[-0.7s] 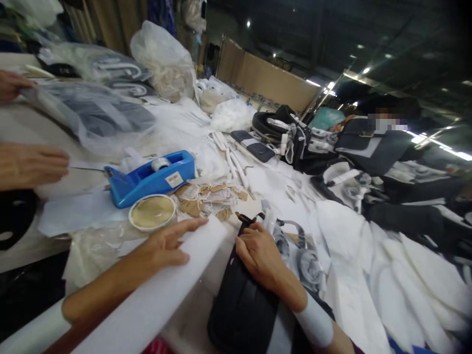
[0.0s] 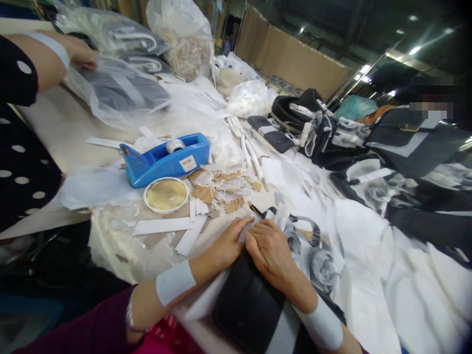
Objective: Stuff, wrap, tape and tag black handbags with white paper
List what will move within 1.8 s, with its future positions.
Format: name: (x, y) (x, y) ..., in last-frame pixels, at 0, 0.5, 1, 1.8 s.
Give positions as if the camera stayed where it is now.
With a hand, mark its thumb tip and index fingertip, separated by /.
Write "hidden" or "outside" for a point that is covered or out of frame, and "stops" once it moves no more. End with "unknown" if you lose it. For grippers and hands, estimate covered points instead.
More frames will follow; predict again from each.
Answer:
black handbag with white band: (262, 295) (262, 297) (259, 298) (275, 306)
long white paper strip: (212, 287) (224, 267) (235, 254) hidden
left hand: (249, 240)/(255, 221) (206, 285)/(228, 294) (231, 265)/(231, 259) (252, 273)/(243, 237)
right hand: (247, 234)/(251, 253) (244, 233)/(254, 254) (245, 239)/(246, 250) (258, 227)/(255, 231)

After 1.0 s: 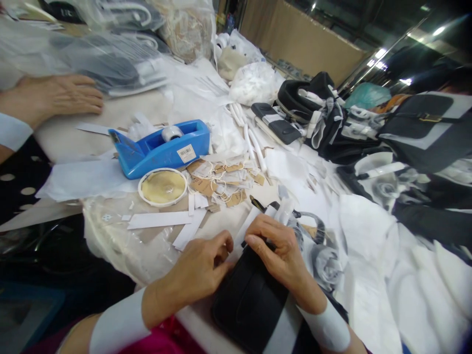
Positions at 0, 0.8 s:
black handbag with white band: (262, 300) (279, 308)
left hand: (231, 261)/(232, 255) (254, 271)/(245, 232)
right hand: (248, 236)/(248, 248) (263, 224)/(259, 229)

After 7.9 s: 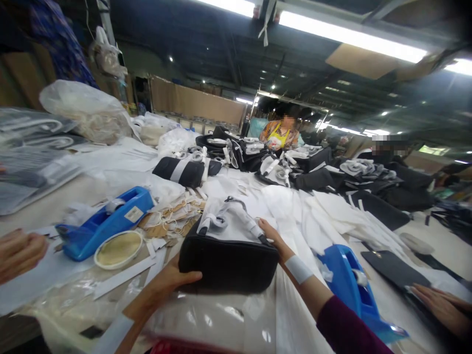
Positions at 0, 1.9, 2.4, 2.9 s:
black handbag with wrapped handles: (229, 254) (235, 275) (235, 274) (239, 277)
left hand: (202, 272)/(201, 245) (205, 263)/(211, 247) (202, 258)/(200, 233) (197, 291)/(197, 238)

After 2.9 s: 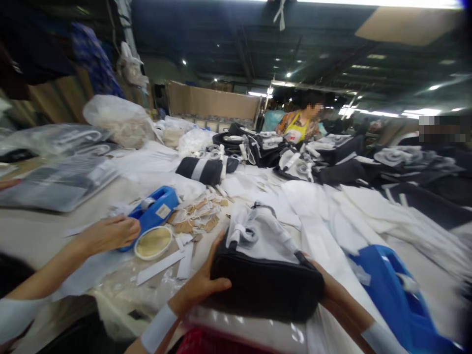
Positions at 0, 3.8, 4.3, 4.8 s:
black handbag with wrapped handles: (265, 273) (273, 249) (296, 248) (252, 266)

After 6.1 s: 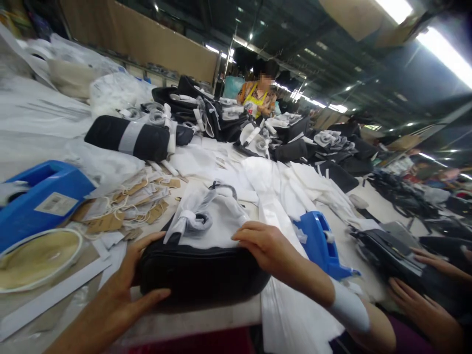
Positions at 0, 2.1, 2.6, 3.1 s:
right hand: (242, 242)/(233, 247) (259, 268)/(268, 224) (262, 263)/(263, 242) (260, 271)/(263, 240)

